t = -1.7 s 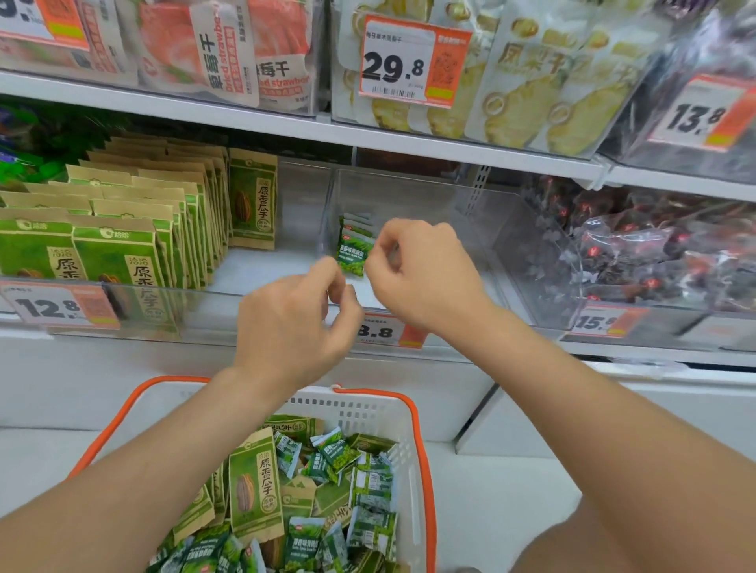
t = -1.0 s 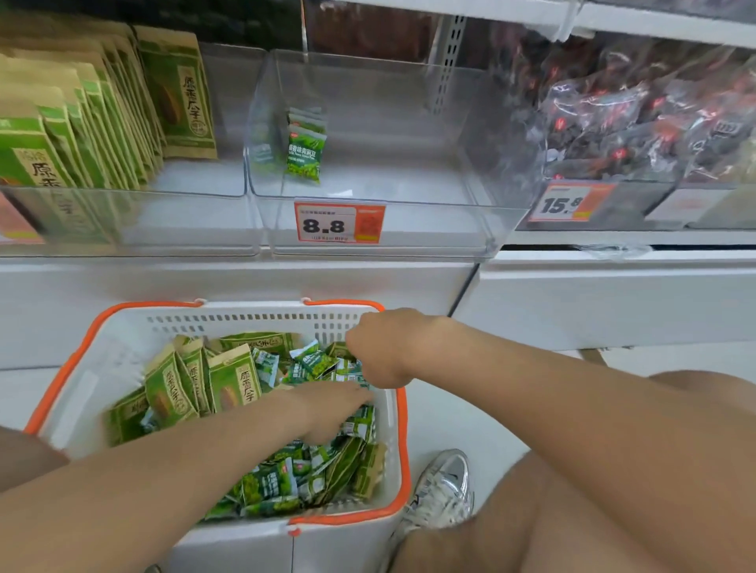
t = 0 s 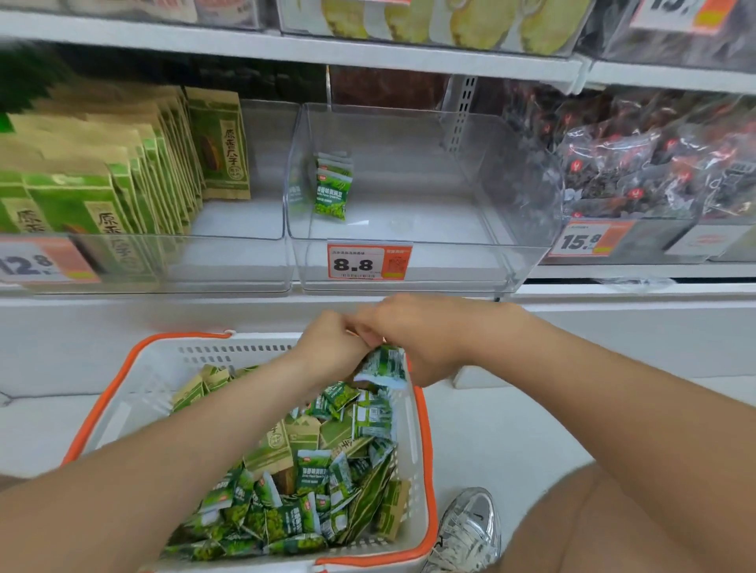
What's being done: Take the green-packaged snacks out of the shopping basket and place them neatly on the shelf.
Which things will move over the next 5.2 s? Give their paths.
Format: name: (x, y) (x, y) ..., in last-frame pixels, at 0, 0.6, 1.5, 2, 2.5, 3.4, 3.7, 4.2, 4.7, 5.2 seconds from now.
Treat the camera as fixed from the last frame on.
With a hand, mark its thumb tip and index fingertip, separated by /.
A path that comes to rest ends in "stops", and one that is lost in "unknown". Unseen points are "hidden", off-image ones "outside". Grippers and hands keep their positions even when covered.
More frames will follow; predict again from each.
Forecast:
small green pea snack packet: (382, 367) (356, 209) (324, 199) (327, 209) (324, 213) (324, 213) (324, 213) hidden hidden hidden
small green pea snack packet: hidden hidden hidden hidden hidden (327, 464) (356, 370) (338, 211) (324, 205) (326, 198)
left hand: (367, 341)/(371, 354) (331, 223)/(333, 229) (300, 212)/(286, 161) (304, 202)/(279, 151) (342, 353)/(323, 358) (325, 440)/(330, 442) (353, 332)/(359, 336) (291, 184)/(299, 180) (304, 219)/(284, 148) (304, 217)/(283, 148)
right hand: (412, 364)/(379, 340) (354, 211)/(359, 203) (325, 205)/(344, 190) (337, 201)/(349, 212) (306, 246)/(317, 257) (350, 385)/(352, 394) (349, 351)/(381, 332) (312, 205)/(349, 221) (315, 216)/(331, 210) (307, 211)/(346, 184)

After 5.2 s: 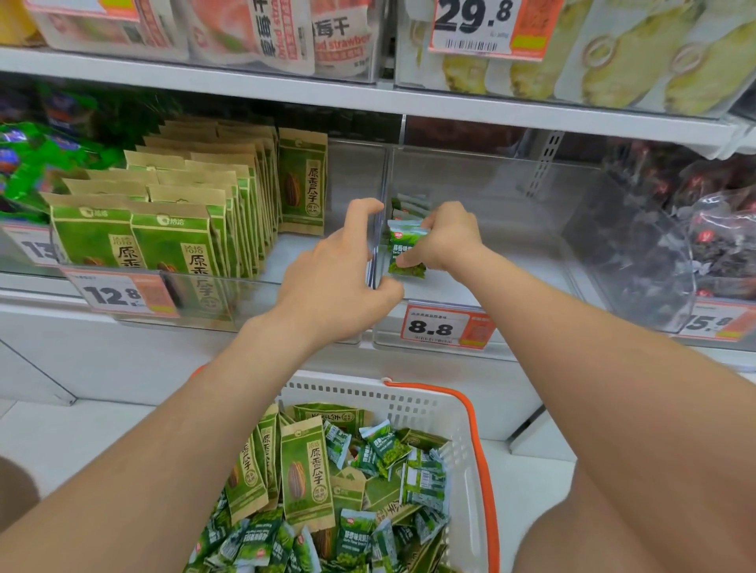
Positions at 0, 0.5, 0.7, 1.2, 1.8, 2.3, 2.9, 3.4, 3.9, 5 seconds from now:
small green pea snack packet: hidden hidden hidden hidden hidden hidden (420, 473) (417, 249) (423, 235) (404, 261)
left hand: (392, 275)/(380, 203) (388, 273)/(376, 201) (386, 272)/(376, 202) (390, 274)/(379, 202) (378, 466)/(357, 469) outside (410, 454)/(416, 445) (407, 231)/(395, 221) (383, 203)/(404, 201) (397, 271)/(379, 226)
right hand: (386, 260)/(426, 232) (384, 257)/(412, 232) (387, 257)/(422, 240) (400, 266)/(436, 246) (379, 428)/(405, 424) (416, 520)/(412, 510) (413, 429)/(412, 403) (433, 248)/(423, 270) (402, 249)/(410, 228) (396, 271)/(437, 252)

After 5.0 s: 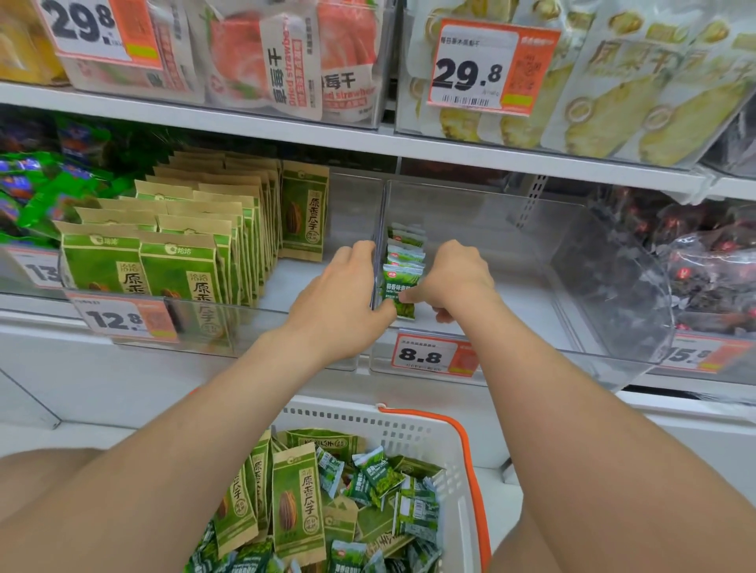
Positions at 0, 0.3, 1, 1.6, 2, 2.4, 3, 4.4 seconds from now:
small green pea snack packet: hidden hidden hidden hidden (363, 513) (396, 431) (413, 315) (398, 302)
left hand: (394, 301)/(378, 257) (390, 289)/(381, 281) (328, 553)/(321, 569) (280, 572)/outside (338, 519)/(341, 524) (388, 408)/(382, 415) (376, 281)/(376, 287) (382, 305)/(369, 328)
right hand: (393, 299)/(432, 282) (428, 272)/(438, 277) (424, 522)/(430, 537) (392, 536)/(383, 536) (393, 506)/(395, 517) (366, 459)/(420, 452) (409, 330)/(412, 319) (441, 290)/(442, 300)

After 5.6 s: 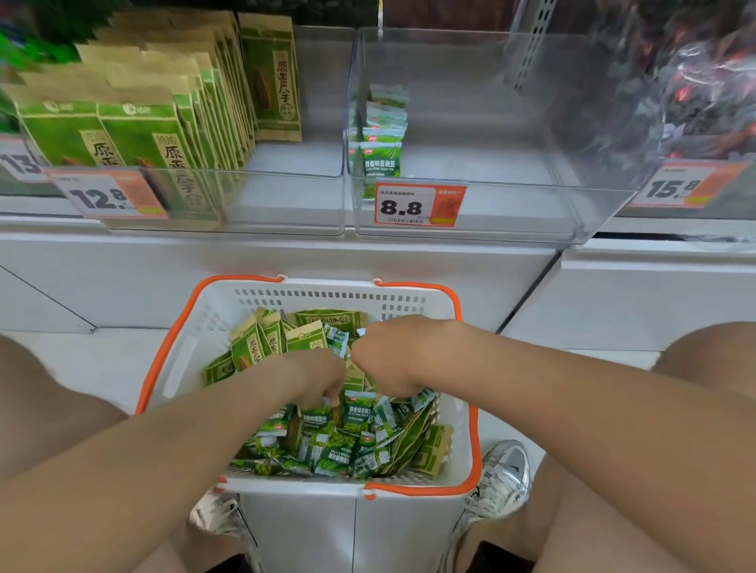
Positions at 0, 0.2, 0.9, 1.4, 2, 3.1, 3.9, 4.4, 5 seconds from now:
small green pea snack packet: hidden (366, 345) (399, 131) (385, 157) (379, 159) (381, 178) stops
small green pea snack packet: (358, 410) (358, 410) (358, 410) (358, 410) (358, 410) (358, 410) (381, 326) (402, 253) (415, 126)
left hand: (323, 395)/(324, 400) (354, 344)/(342, 346) (335, 141)/(348, 124) (369, 147)/(353, 83) (359, 156)/(346, 91) (359, 387)/(347, 395) (352, 357)/(351, 368) (389, 213)/(389, 235) (328, 155)/(349, 110)
right hand: (390, 361)/(391, 369) (389, 340)/(397, 347) (405, 119)/(409, 124) (390, 169)/(419, 164) (382, 163)/(408, 154) (419, 328)/(420, 325) (429, 323)/(423, 326) (402, 253)/(426, 254) (413, 123)/(428, 142)

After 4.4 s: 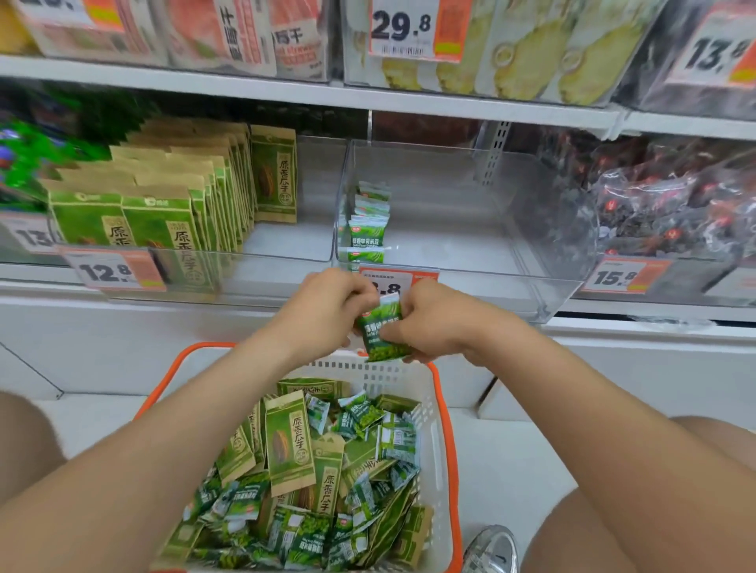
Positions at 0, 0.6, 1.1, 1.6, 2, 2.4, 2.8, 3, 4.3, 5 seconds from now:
small green pea snack packet: (383, 328) (394, 220) (365, 261) (362, 250) (366, 252) stops
small green pea snack packet: hidden hidden hidden hidden hidden hidden hidden hidden (360, 303) (397, 204)
left hand: (371, 294)/(370, 313) (319, 244)/(339, 210) (328, 234)/(350, 205) (329, 234)/(350, 208) (324, 247)/(335, 224) (362, 397)/(341, 401) (330, 505)/(375, 488) (332, 501)/(369, 487) (346, 257)/(353, 275) (326, 221)/(330, 203)
right hand: (382, 330)/(404, 332) (392, 220)/(405, 236) (370, 266)/(386, 263) (361, 260)/(385, 235) (368, 254)/(397, 239) (361, 322)/(373, 325) (402, 429)/(411, 430) (395, 424)/(402, 432) (362, 323)/(360, 295) (386, 211)/(398, 214)

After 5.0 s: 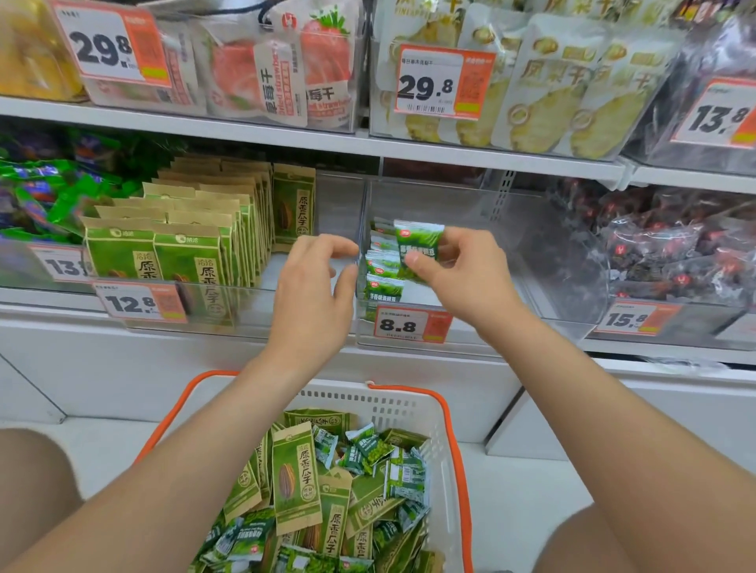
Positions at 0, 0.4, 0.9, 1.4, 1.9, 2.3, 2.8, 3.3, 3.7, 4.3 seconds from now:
small green pea snack packet: (417, 249) (384, 294) (377, 295) (382, 301) (382, 301) (382, 301) (382, 301) hidden hidden hidden
small green pea snack packet: hidden hidden hidden hidden hidden (361, 434) (370, 395) (392, 344) (417, 270) (379, 296)
left hand: (350, 264)/(354, 247) (352, 286)/(353, 250) (350, 290)/(354, 259) (334, 481)/(328, 479) (318, 466)/(344, 439) (343, 431)/(343, 438) (356, 384)/(370, 388) (369, 328)/(373, 326) (343, 284)/(358, 269) (351, 306)/(368, 274)
right hand: (406, 255)/(417, 257) (396, 300)/(404, 292) (373, 300)/(408, 283) (378, 418)/(385, 418) (397, 479)/(401, 487) (394, 454)/(391, 458) (365, 412)/(376, 384) (383, 375)/(395, 358) (409, 283)/(420, 268) (386, 303)/(392, 302)

